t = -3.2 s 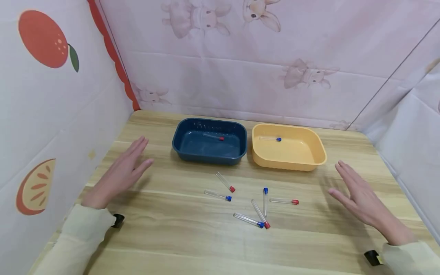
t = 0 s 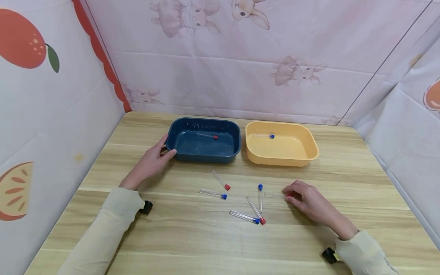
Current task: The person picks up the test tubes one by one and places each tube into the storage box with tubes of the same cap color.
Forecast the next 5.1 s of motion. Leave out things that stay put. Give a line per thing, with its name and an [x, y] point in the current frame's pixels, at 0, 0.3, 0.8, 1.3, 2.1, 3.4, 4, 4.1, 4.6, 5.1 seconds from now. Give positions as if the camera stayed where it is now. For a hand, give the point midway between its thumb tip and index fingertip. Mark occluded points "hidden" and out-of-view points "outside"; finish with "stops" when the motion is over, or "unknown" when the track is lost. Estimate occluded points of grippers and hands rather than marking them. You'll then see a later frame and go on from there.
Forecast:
red-capped clear test tube: [278, 196] [280, 191] [279, 191] [280, 190] [280, 190] [282, 191] [276, 186] [274, 182] [258, 158] [240, 138]
right hand: [281, 196] [279, 196] [277, 193] [275, 192] [274, 192] [276, 192] [270, 187] [268, 186] [253, 161] [234, 139]

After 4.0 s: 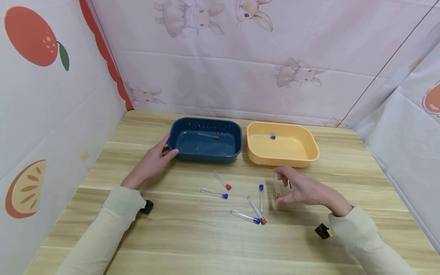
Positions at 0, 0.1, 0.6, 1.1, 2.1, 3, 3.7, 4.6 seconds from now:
red-capped clear test tube: [277, 186] [275, 183] [260, 159] [242, 138] [207, 131] [193, 140] stops
right hand: [271, 188] [269, 187] [255, 162] [236, 140] [201, 133] [187, 139] [186, 139] [197, 139]

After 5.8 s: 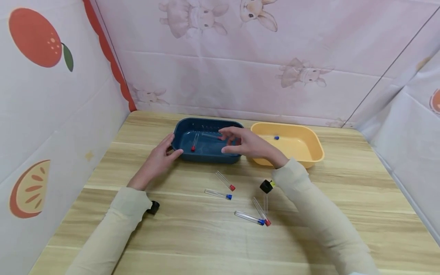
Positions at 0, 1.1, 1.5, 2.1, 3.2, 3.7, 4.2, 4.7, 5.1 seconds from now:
right hand: [218, 141] [250, 177] [255, 191] [256, 204] [254, 212] [255, 213] [255, 214] stops

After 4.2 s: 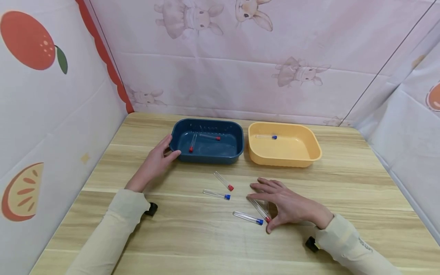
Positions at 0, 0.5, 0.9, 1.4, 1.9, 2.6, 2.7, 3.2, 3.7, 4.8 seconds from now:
red-capped clear test tube: [261, 210] [260, 208] [259, 206] [258, 206] [262, 204] [258, 186] [257, 183] [247, 161] [227, 140] [206, 141]
right hand: [253, 213] [252, 211] [252, 210] [252, 209] [254, 207] [251, 187] [250, 184] [241, 163] [222, 143] [200, 141]

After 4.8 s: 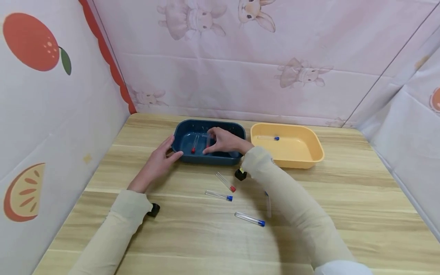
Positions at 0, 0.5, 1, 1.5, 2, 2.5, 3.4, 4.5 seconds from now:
right hand: [202, 142] [201, 144] [200, 144] [200, 141] [204, 137] [215, 134] [230, 150] [228, 175]

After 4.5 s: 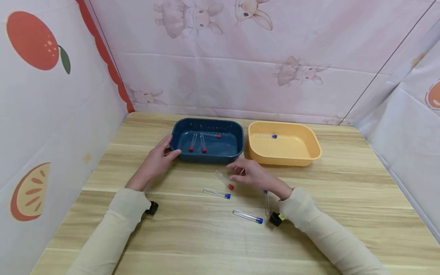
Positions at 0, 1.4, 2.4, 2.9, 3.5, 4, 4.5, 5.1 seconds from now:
red-capped clear test tube: [224, 180] [231, 183] [230, 183] [231, 182] [231, 182] [232, 182] [233, 180] [233, 177]

